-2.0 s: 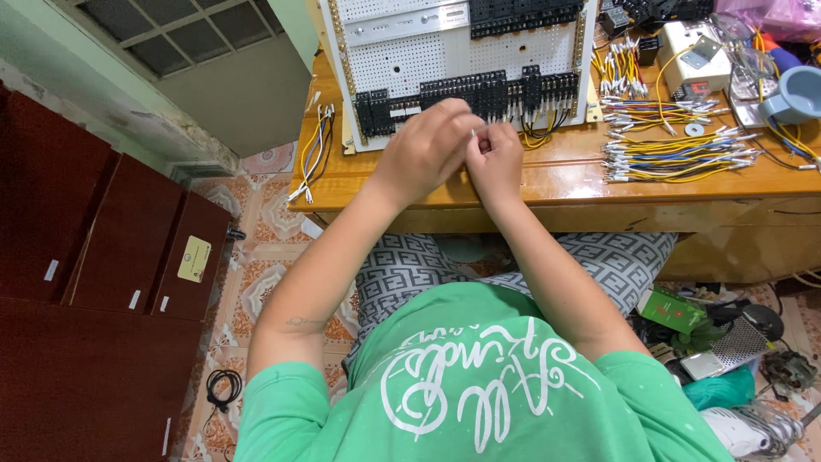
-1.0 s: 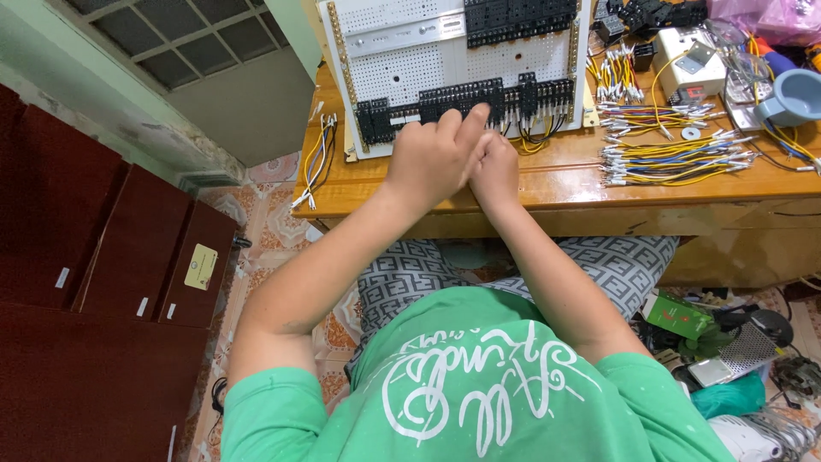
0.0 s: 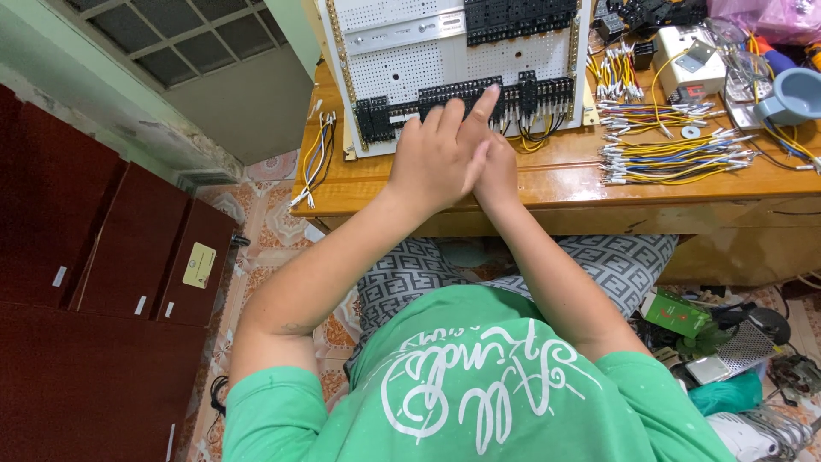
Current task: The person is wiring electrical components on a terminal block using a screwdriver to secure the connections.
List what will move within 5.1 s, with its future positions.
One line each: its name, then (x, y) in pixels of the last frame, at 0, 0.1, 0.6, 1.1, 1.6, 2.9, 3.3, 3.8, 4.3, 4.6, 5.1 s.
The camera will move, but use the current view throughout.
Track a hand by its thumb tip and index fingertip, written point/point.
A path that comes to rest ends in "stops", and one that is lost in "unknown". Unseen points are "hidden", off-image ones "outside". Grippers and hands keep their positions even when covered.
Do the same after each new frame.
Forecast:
screwdriver with blue and orange handle: hidden hidden hidden hidden (468, 122) hidden hidden hidden hidden (475, 110) (384, 125)
left hand: (485, 142)/(495, 89) (484, 141)/(499, 92) (495, 134)/(487, 78) (485, 122)/(480, 74) (487, 121)/(475, 77) (470, 140)/(494, 80) (471, 140)/(498, 81) (473, 134)/(495, 100) (472, 132)/(495, 120) (466, 124)/(468, 104) (367, 141)/(368, 137)
right hand: (469, 140)/(471, 155) (466, 141)/(466, 150) (471, 142)/(467, 155) (472, 129)/(470, 148) (470, 132)/(478, 154) (464, 143)/(467, 141) (465, 143)/(467, 140) (466, 143)/(469, 135) (462, 145)/(469, 128) (468, 147)/(469, 140) (471, 142)/(469, 138)

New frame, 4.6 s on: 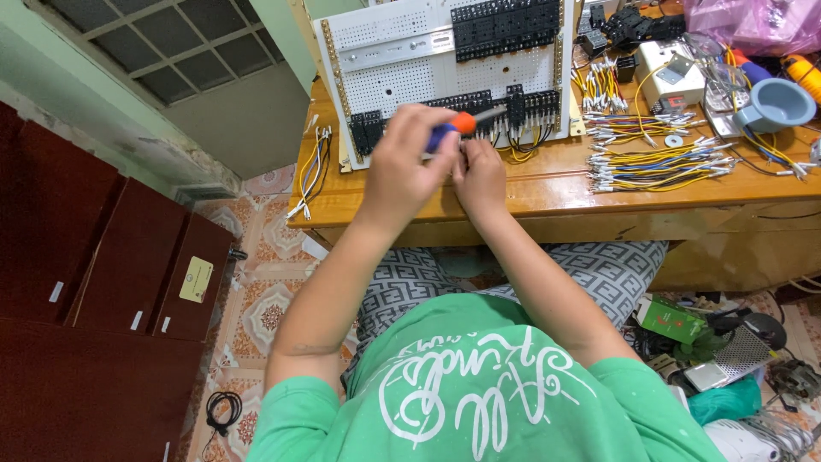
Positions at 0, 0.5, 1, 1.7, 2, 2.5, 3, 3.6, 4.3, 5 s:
screwdriver with blue and orange handle: (462, 123) (378, 140) (389, 151) (374, 150) (377, 149) (381, 147) (374, 154) (402, 177) (417, 191) (449, 128)
short red wire with white ends: hidden hidden hidden hidden hidden hidden outside (436, 191) (457, 211) (471, 169)
left hand: (454, 137)/(455, 117) (361, 155)/(362, 151) (375, 164)/(373, 158) (373, 167)/(367, 159) (377, 167)/(369, 157) (380, 164)/(373, 154) (380, 170)/(380, 143) (425, 168)/(436, 175) (439, 188)/(449, 201) (440, 150)/(443, 120)
right hand: (459, 159)/(460, 153) (463, 155)/(460, 150) (462, 158)/(462, 152) (613, 128)/(615, 119) (601, 120)/(601, 117) (606, 112)/(611, 112) (695, 10)/(689, 14) (440, 191)/(440, 185) (474, 188)/(467, 185) (484, 146)/(490, 141)

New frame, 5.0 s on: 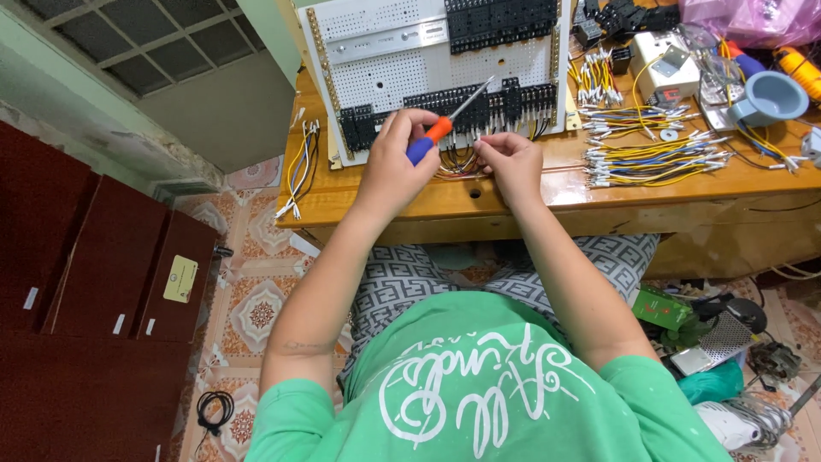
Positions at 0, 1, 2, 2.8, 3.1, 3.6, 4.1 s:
left hand: (432, 151)/(433, 120) (457, 142)/(459, 120) (490, 144)/(477, 115) (474, 152)/(485, 94) (473, 152)/(482, 97) (490, 142)/(483, 96) (489, 138)/(482, 104)
right hand: (475, 144)/(481, 138) (461, 146)/(464, 148) (476, 147)/(467, 149) (468, 137)/(470, 154) (465, 133)/(466, 148) (470, 131)/(471, 154) (472, 135)/(472, 153)

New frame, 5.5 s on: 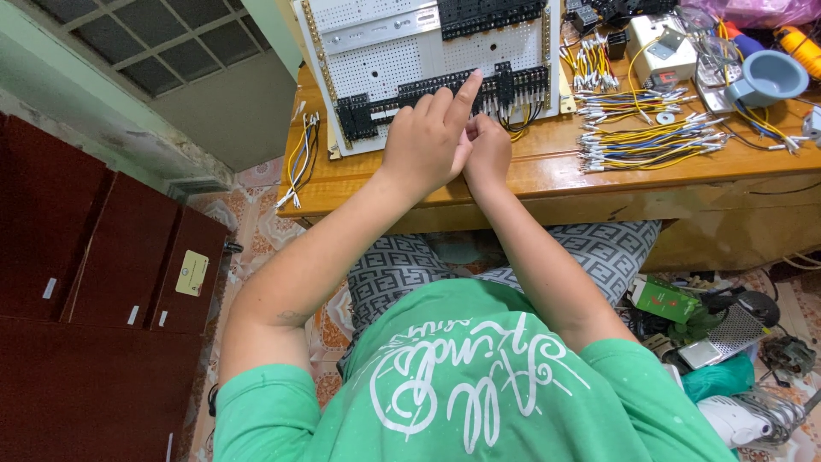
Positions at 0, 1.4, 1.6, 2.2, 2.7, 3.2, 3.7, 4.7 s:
left hand: (465, 130)/(476, 74) (473, 122)/(473, 71) (480, 122)/(474, 83) (467, 128)/(473, 89) (483, 129)/(482, 73) (411, 67)/(408, 43) (420, 105)/(430, 79) (426, 118)/(444, 68)

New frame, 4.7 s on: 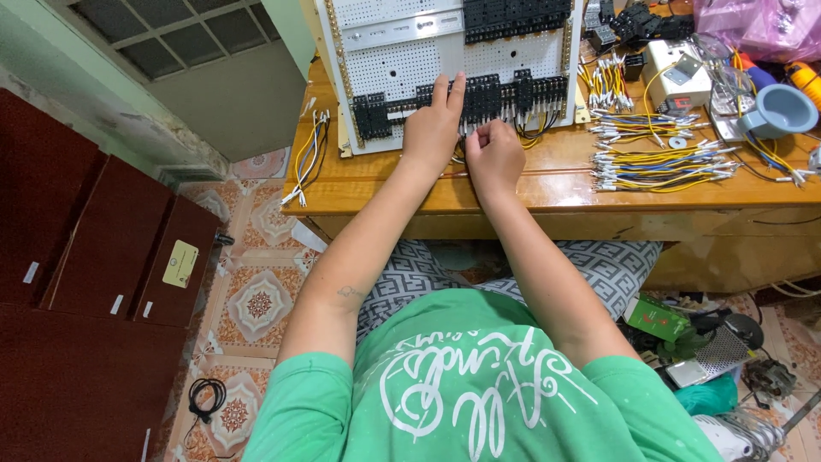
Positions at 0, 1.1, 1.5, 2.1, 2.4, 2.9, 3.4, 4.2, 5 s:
screwdriver with blue and orange handle: hidden hidden (429, 134) (437, 115) (450, 121) (462, 127) (483, 130) hidden hidden
left hand: (439, 123)/(461, 75) (458, 132)/(459, 79) (442, 112)/(433, 104) (459, 110)/(447, 102) (467, 118)/(457, 111) (477, 127)/(470, 120) (508, 142)/(504, 122) (488, 127)/(495, 97) (504, 131)/(514, 105)

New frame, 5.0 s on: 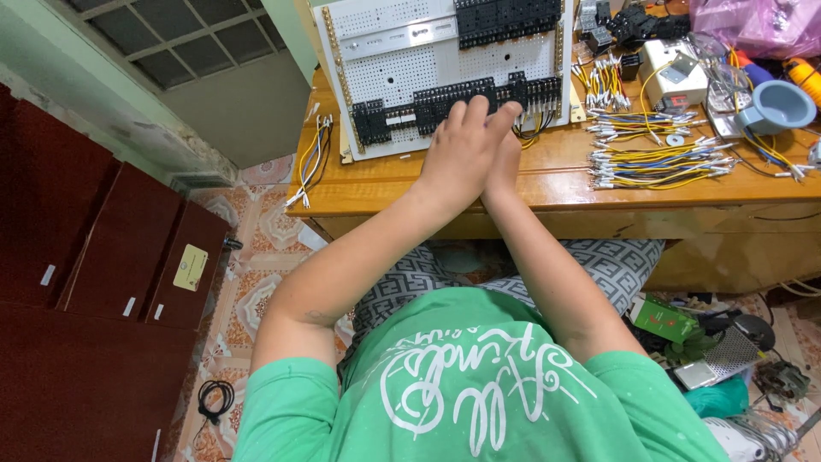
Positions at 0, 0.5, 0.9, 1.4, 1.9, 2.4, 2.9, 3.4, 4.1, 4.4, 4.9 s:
screwdriver with blue and orange handle: hidden hidden hidden hidden hidden hidden hidden hidden hidden (447, 119) (405, 136)
left hand: (505, 132)/(514, 105) (495, 127)/(522, 112) (506, 122)/(520, 102) (505, 117)/(521, 101) (508, 119)/(531, 98) (499, 133)/(528, 108) (506, 141)/(531, 119) (504, 150)/(523, 112) (493, 145)/(517, 131) (435, 131)/(427, 97) (386, 147)/(378, 126)
right hand: (471, 137)/(480, 133) (471, 140)/(478, 135) (469, 140)/(477, 135) (470, 137)/(478, 132) (472, 138)/(479, 132) (469, 138)/(476, 131) (471, 139)/(476, 132) (469, 140)/(475, 132) (469, 144)/(474, 135) (469, 156)/(464, 149) (444, 199)/(439, 195)

